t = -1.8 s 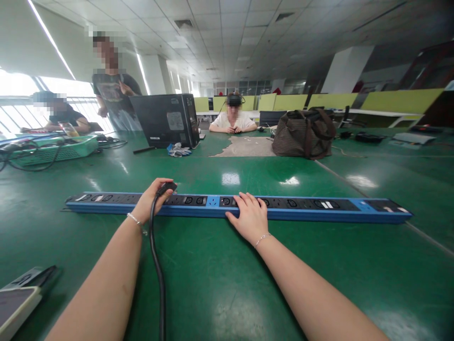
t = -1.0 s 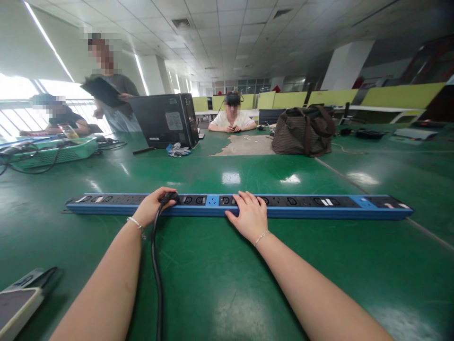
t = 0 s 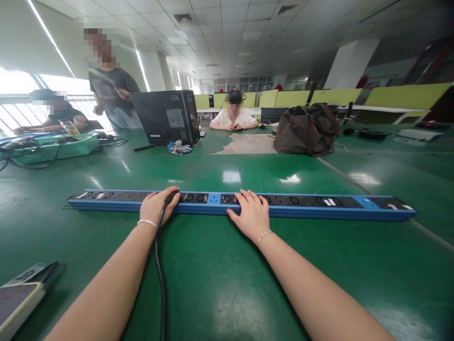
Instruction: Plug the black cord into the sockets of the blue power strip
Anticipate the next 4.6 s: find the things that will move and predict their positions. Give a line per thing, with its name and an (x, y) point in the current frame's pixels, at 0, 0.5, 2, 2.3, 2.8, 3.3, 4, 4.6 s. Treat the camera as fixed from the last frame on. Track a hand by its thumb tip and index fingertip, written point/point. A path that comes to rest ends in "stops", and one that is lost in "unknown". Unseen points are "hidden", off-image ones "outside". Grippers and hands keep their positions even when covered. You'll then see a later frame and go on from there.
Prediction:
black power cord with plug: (157, 256) (161, 258) (185, 254) (196, 254) (196, 255) (200, 252) (202, 249) (205, 249)
left hand: (179, 195)/(179, 190) (180, 197)/(180, 189) (211, 194)/(209, 186) (215, 196)/(214, 187) (214, 199)/(213, 191) (214, 201)/(216, 192) (206, 204)/(208, 193) (208, 205)/(207, 194)

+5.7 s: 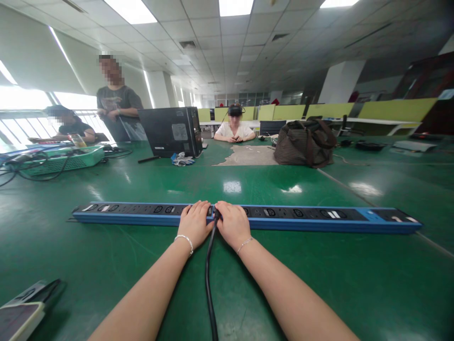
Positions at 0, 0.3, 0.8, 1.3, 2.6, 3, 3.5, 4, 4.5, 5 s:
black power cord with plug: (207, 265) (208, 268) (210, 264) (212, 265) (271, 272) (264, 272) stops
right hand: (220, 214)/(214, 209) (220, 213)/(214, 211) (220, 214)/(214, 205) (220, 206)/(216, 196) (261, 209)/(256, 202) (258, 210)/(251, 206) stops

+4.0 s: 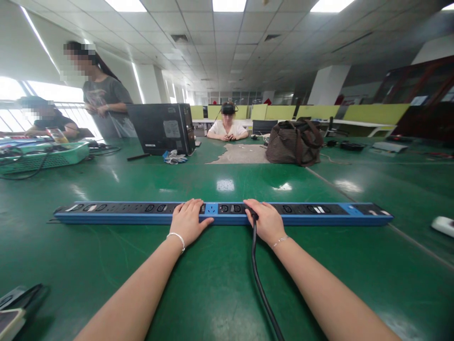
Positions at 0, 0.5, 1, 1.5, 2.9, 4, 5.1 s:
black power cord with plug: (255, 266) (256, 265) (256, 264) (257, 265) (260, 267) (330, 270) (325, 273)
right hand: (249, 210)/(243, 202) (249, 211)/(244, 202) (248, 209)/(246, 201) (248, 209)/(246, 201) (247, 208)/(247, 200) (305, 200)/(301, 197) (300, 207)/(295, 202)

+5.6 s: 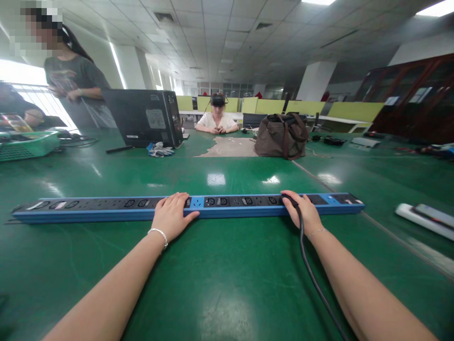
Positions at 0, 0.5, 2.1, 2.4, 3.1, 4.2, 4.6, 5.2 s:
black power cord with plug: (305, 258) (304, 259) (357, 261) (356, 262) (351, 265) (349, 257) (357, 257) (369, 257)
right hand: (285, 199)/(280, 194) (285, 197)/(284, 190) (326, 192)/(321, 192) unknown

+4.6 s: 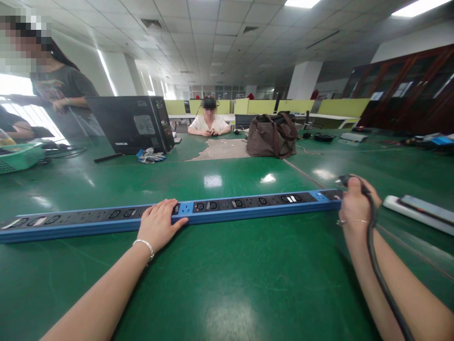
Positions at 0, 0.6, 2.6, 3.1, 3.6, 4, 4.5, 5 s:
black power cord with plug: (348, 253) (359, 252) hidden (347, 253) (342, 259) (345, 261) stops

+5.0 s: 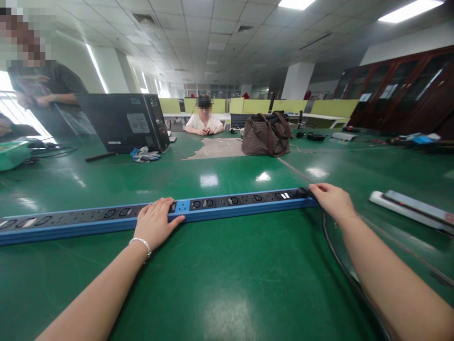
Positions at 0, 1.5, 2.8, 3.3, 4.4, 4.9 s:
black power cord with plug: (334, 254) (342, 257) (312, 261) (307, 259) (299, 253) (300, 255)
right hand: (311, 186)/(311, 190) (305, 187)/(308, 196) (271, 191)/(271, 192) (269, 193)/(269, 193) stops

